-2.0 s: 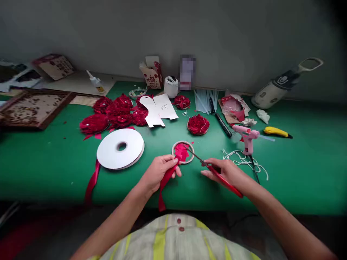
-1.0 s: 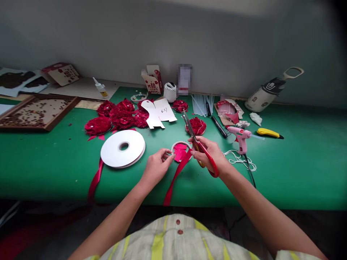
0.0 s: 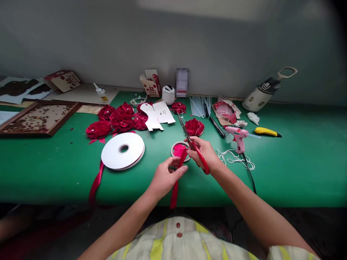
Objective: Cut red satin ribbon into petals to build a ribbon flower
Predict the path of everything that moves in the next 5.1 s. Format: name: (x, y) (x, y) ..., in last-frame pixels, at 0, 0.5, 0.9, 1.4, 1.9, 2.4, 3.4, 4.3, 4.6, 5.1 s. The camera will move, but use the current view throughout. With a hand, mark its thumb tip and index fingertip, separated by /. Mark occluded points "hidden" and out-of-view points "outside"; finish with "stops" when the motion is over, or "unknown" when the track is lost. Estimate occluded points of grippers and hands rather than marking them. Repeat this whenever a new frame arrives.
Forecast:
red-handled scissors: (193, 146) (208, 152) (207, 173) (204, 169) (204, 168) (207, 167) (212, 163) (200, 147) (197, 148) (221, 158)
red satin ribbon: (178, 168) (173, 167) (173, 167) (173, 168) (172, 169) (169, 172) (167, 173) (181, 169) (154, 178) (98, 198)
left hand: (185, 167)/(182, 161) (177, 159)/(177, 164) (178, 155)/(179, 162) (180, 154)/(179, 161) (179, 153)/(178, 161) (176, 154)/(177, 159) (178, 152)/(176, 154) (190, 165)/(189, 150) (189, 165)/(190, 164) (162, 224)/(169, 218)
right hand: (188, 152)/(184, 142) (199, 154)/(199, 150) (195, 174)/(197, 174) (194, 169)/(195, 172) (194, 169)/(198, 174) (197, 166)/(202, 170) (207, 167)/(202, 165) (192, 152)/(191, 144) (189, 155)/(188, 147) (211, 161)/(209, 151)

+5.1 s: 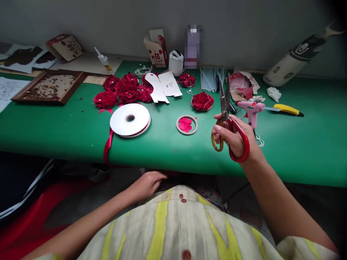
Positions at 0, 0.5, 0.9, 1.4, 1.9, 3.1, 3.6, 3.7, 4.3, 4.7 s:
red-handled scissors: (228, 124) (235, 141) (210, 174) (210, 149) (208, 152) (196, 164) (195, 164) (208, 161) (208, 146) (204, 138)
red satin ribbon: (107, 155) (136, 163) (163, 170) (180, 156) (175, 149) (185, 147) (175, 155) (175, 155) (176, 138) (176, 133)
right hand: (216, 127)/(216, 118) (222, 145)/(221, 133) (203, 173)/(197, 164) (194, 155)/(198, 137) (193, 151)/(196, 142) (186, 168)/(186, 154) (186, 169)/(185, 155) (197, 166)/(195, 152) (198, 145)/(199, 144) (194, 139)/(195, 140)

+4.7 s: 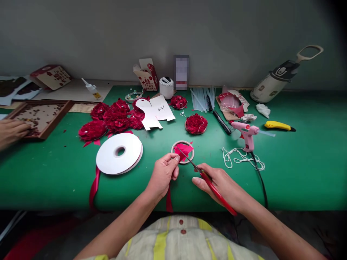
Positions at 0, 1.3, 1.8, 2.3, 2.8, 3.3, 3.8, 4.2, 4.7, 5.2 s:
red-handled scissors: (204, 176) (206, 172) (211, 178) (209, 180) (210, 180) (210, 174) (201, 161) (206, 163) (212, 186) (210, 181)
red satin ribbon: (173, 170) (168, 167) (169, 171) (173, 172) (173, 171) (168, 172) (178, 191) (174, 185) (172, 178) (175, 176)
left hand: (181, 157)/(182, 160) (173, 157)/(172, 164) (176, 153)/(177, 156) (183, 160)/(183, 162) (184, 160)/(183, 163) (176, 158)/(176, 159) (191, 172)/(192, 171) (182, 172)/(184, 178) (182, 164)/(183, 169) (183, 161)/(186, 166)
right hand: (194, 181)/(196, 177) (195, 172)/(201, 175) (200, 182)/(203, 180) (198, 184)/(202, 185) (198, 184)/(204, 183) (200, 175)/(202, 176) (191, 170)/(189, 157) (195, 169)/(195, 160) (200, 192)/(202, 188) (199, 187)/(202, 184)

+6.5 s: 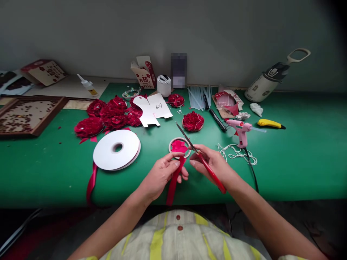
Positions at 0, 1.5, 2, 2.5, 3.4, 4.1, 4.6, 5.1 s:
red-handled scissors: (201, 157) (205, 174) (205, 171) (207, 165) (204, 154) (205, 170) (205, 168) (208, 163)
red satin ribbon: (176, 175) (172, 171) (171, 168) (170, 168) (172, 171) (171, 168) (171, 165) (164, 168)
left hand: (181, 161)/(185, 157) (180, 157)/(184, 162) (179, 155)/(182, 160) (176, 156)/(179, 159) (179, 158)/(181, 163) (180, 154)/(183, 159) (179, 152)/(183, 157) (170, 157)/(173, 158)
right hand: (193, 162)/(190, 151) (195, 180)/(197, 177) (194, 176)/(197, 174) (197, 165)/(198, 163) (194, 156)/(195, 149) (195, 176)/(196, 174) (195, 174)/(197, 172) (197, 165)/(198, 162)

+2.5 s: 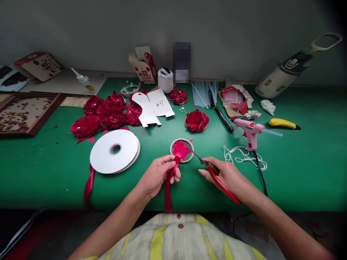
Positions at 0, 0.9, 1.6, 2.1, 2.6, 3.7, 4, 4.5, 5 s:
red-handled scissors: (211, 171) (209, 160) (210, 180) (210, 177) (213, 171) (214, 185) (209, 181) (208, 178) (208, 172)
left hand: (177, 161)/(180, 164) (181, 165)/(183, 170) (182, 160)/(185, 165) (181, 158)/(185, 162) (171, 162)/(174, 164) (179, 159)/(181, 166) (180, 159)/(182, 166) (180, 157)/(182, 162) (175, 159)/(177, 163)
right hand: (201, 172)/(202, 169) (198, 164)/(198, 155) (199, 188)/(200, 183) (198, 183)/(200, 179) (201, 172)/(202, 167) (203, 191)/(203, 183) (196, 188)/(197, 181) (196, 184)/(198, 178) (198, 175)/(200, 173)

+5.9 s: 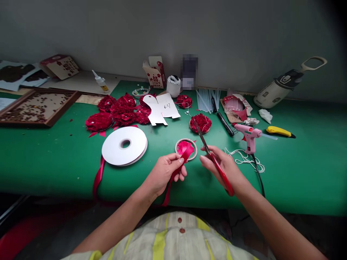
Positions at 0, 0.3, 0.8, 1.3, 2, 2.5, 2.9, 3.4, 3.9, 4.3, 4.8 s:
red-handled scissors: (213, 159) (217, 178) (210, 171) (209, 171) (213, 163) (206, 151) (219, 178) (211, 171) (210, 170) (212, 169) (216, 177)
red satin ribbon: (176, 172) (176, 167) (176, 165) (175, 164) (179, 171) (182, 175) (177, 166) (178, 166) (178, 163) (173, 165) (175, 170)
left hand: (186, 158)/(186, 165) (185, 153)/(186, 159) (186, 152)/(188, 158) (185, 151)/(186, 157) (187, 158)/(190, 152) (191, 163)/(192, 170) (187, 152)/(188, 157) (189, 152)/(190, 157) (188, 150)/(189, 156) (181, 154)/(182, 156) (184, 155)/(184, 156)
right hand: (200, 159)/(201, 152) (206, 180)/(205, 176) (199, 175)/(200, 172) (198, 172)/(200, 173) (202, 165)/(201, 160) (197, 157)/(197, 148) (209, 181)/(208, 176) (201, 174)/(203, 175) (200, 172)/(201, 172) (202, 169)/(204, 172) (206, 180)/(207, 178)

